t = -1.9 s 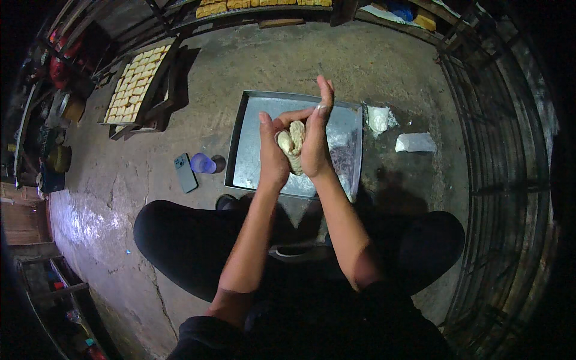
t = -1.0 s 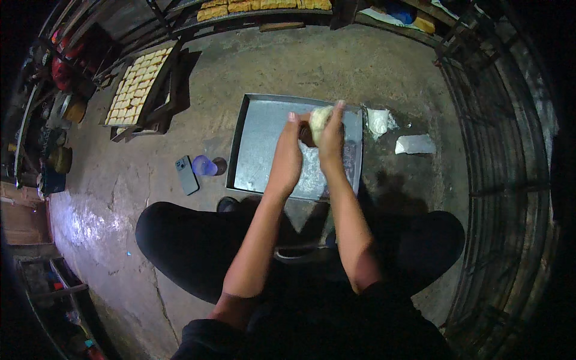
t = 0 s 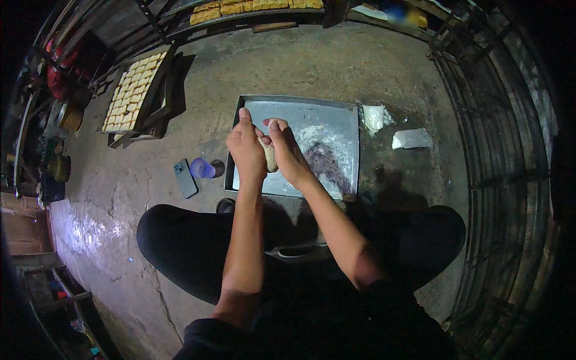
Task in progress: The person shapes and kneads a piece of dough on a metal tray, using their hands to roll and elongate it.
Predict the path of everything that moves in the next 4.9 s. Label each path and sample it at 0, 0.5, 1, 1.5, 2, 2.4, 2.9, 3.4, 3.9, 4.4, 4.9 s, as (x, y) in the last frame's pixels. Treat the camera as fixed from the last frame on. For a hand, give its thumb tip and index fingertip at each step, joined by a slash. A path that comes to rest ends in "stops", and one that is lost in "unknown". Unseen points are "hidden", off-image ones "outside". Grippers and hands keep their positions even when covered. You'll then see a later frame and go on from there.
pale piece of dough: (268, 155) (285, 142) (272, 125) (268, 136) (300, 136) (252, 147) (311, 141) (301, 142) (266, 144) (319, 143) (272, 144)
left hand: (240, 111)/(258, 135) (251, 116)/(273, 96) (282, 122)/(248, 104) (270, 116)/(269, 120) (261, 118)/(282, 95) (205, 102)/(234, 89) (277, 122)/(309, 113) (265, 124)/(292, 112) (233, 112)/(261, 98) (284, 133)/(314, 126) (245, 115)/(271, 106)
right hand: (280, 118)/(266, 121) (278, 171)/(275, 147) (268, 143)/(277, 137) (271, 162)/(278, 129) (323, 101)/(287, 103) (270, 134)/(266, 110) (343, 120)/(325, 109) (326, 123)/(297, 110) (297, 134)/(279, 120) (353, 111)/(330, 102) (301, 125)/(286, 122)

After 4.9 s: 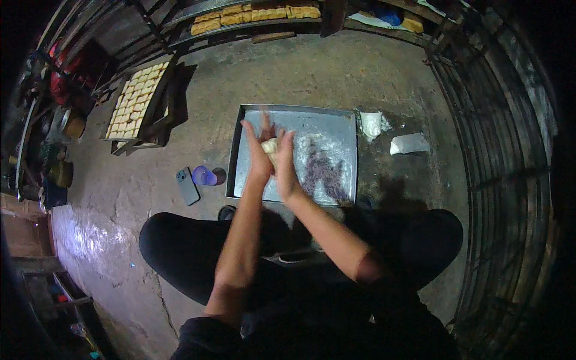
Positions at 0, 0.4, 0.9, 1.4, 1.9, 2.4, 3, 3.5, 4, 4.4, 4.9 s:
pale piece of dough: (271, 150) (314, 146) (301, 151) (296, 150) (339, 139) (246, 142) (292, 147) (308, 145) (290, 148) (273, 151) (306, 145)
left hand: (245, 123)/(270, 114) (283, 133)/(309, 127) (285, 124)/(303, 118) (279, 116)/(275, 103) (313, 136)/(327, 125) (213, 123)/(245, 101) (265, 121)/(279, 103) (277, 137)/(314, 130) (252, 133)/(279, 126) (233, 126)/(261, 115) (306, 145)/(304, 141)
right hand: (298, 132)/(284, 129) (338, 117)/(321, 110) (323, 124)/(307, 120) (310, 126)/(291, 127) (368, 113)/(351, 94) (266, 136)/(262, 120) (320, 135)/(291, 131) (341, 115)/(327, 109) (317, 121)/(284, 130) (297, 126)/(281, 128) (336, 139)/(319, 140)

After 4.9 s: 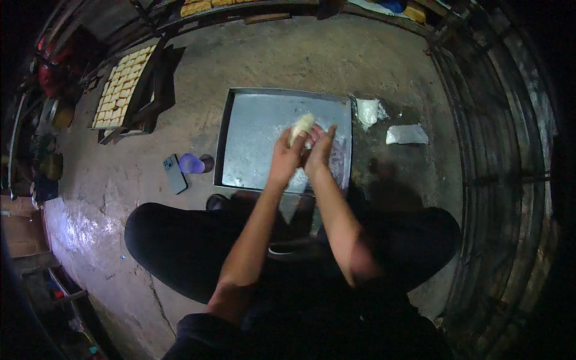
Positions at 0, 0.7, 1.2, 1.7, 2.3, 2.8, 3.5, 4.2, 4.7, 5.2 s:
pale piece of dough: (301, 130) (279, 138) (271, 140) (238, 139) (296, 119) (303, 134) (248, 131) (233, 131) (264, 126) (320, 178)
left hand: (302, 132)/(300, 127) (244, 114)/(280, 117) (238, 114)/(277, 116) (203, 103)/(237, 89) (300, 124)/(283, 96) (289, 113)/(294, 113) (211, 98)/(229, 97) (181, 87)/(199, 79) (189, 75)/(234, 72) (302, 102)/(350, 122)
right hand: (334, 126)/(315, 125) (285, 189)/(289, 191) (308, 115)/(290, 117) (260, 130)/(254, 110) (323, 107)/(295, 105) (314, 111)/(294, 127) (255, 128)/(258, 142) (246, 140)/(272, 158) (301, 124)/(296, 121) (352, 108)/(327, 77)

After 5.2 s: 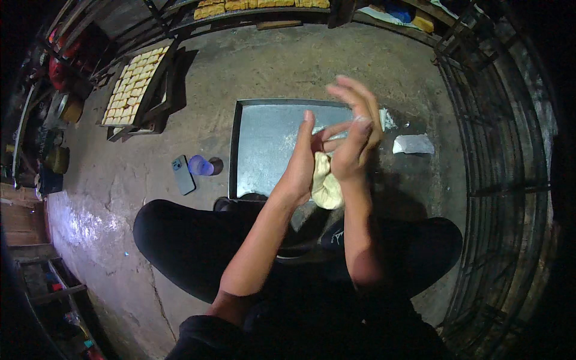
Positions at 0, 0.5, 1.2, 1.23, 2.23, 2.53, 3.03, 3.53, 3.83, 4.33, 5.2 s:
pale piece of dough: (326, 182) (294, 164) (299, 139) (303, 138) (271, 110) (309, 137) (340, 139) (296, 103) (337, 117) (299, 151) (332, 135)
left hand: (310, 111)/(354, 130) (261, 110)/(284, 141) (241, 110)/(276, 108) (244, 112)/(279, 109) (254, 62)/(267, 74) (322, 101)/(326, 114) (351, 122)/(353, 122) (304, 90)/(311, 98) (342, 115)/(319, 89) (298, 87)/(313, 87) (336, 119)/(326, 92)
right hand: (356, 117)/(333, 88) (341, 94)/(322, 99) (315, 111)/(306, 141) (322, 108)/(311, 138) (291, 108)/(295, 124) (324, 129)/(327, 100) (365, 125)/(369, 85) (334, 103)/(324, 89) (352, 98)/(327, 100) (312, 112)/(292, 128) (366, 118)/(341, 90)

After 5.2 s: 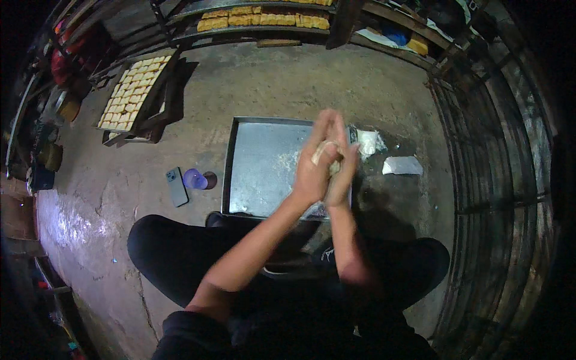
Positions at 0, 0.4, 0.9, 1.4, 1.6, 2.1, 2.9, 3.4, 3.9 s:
pale piece of dough: (329, 158) (276, 148) (362, 161) (292, 148) (317, 161) (327, 162) (341, 163) (320, 147) (322, 171)
left hand: (335, 144)/(326, 117) (244, 101)/(266, 85) (366, 181)/(353, 143) (267, 112)/(297, 108) (305, 130)/(326, 126) (355, 164)/(341, 134) (345, 170)/(336, 155) (322, 139)/(307, 132) (323, 166)/(318, 184)
right hand: (363, 144)/(340, 116) (310, 173)/(301, 130) (381, 149)/(357, 133) (308, 167)/(307, 123) (342, 156)/(336, 125) (374, 145)/(345, 127) (381, 135)/(350, 157) (350, 124)/(317, 127) (342, 135)/(329, 156)

